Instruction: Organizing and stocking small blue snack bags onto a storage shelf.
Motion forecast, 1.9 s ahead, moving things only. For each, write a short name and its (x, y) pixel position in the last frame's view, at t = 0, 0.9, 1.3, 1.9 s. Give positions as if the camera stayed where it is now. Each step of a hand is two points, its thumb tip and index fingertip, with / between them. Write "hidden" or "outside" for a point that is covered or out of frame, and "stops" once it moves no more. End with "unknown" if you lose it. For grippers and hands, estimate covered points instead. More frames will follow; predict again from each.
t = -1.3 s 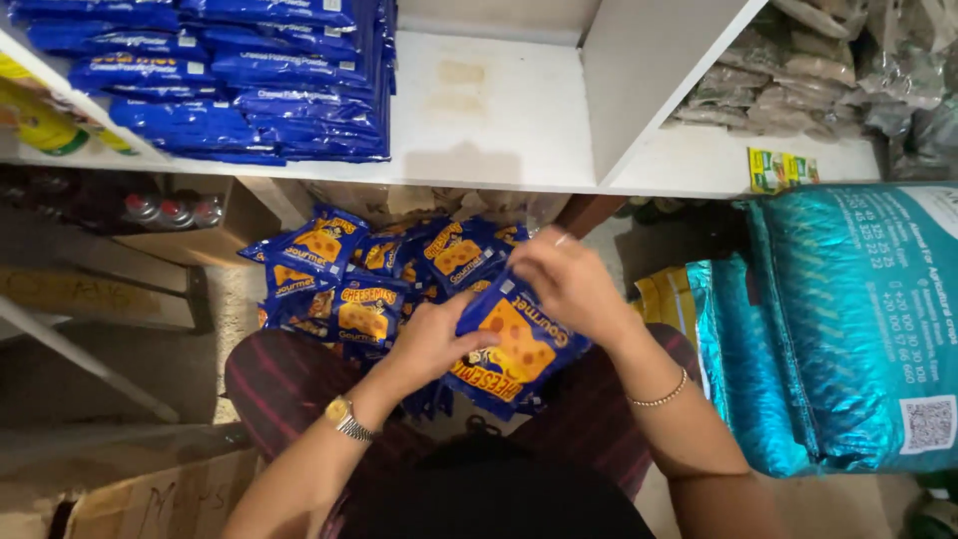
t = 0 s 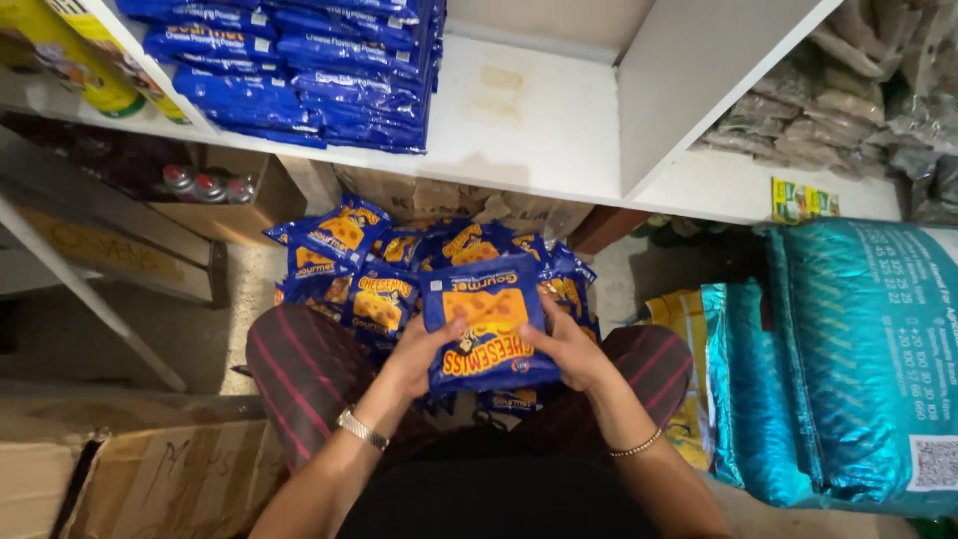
stack of blue cheese powder bags: (488, 325) (475, 354) (485, 336) (493, 290)
left hand: (462, 322)/(469, 309) (497, 258)/(486, 257) (462, 258)/(438, 272) (469, 271)/(455, 267)
right hand: (515, 331)/(517, 289) (505, 346)/(494, 297) (517, 332)/(509, 283) (520, 295)/(538, 257)

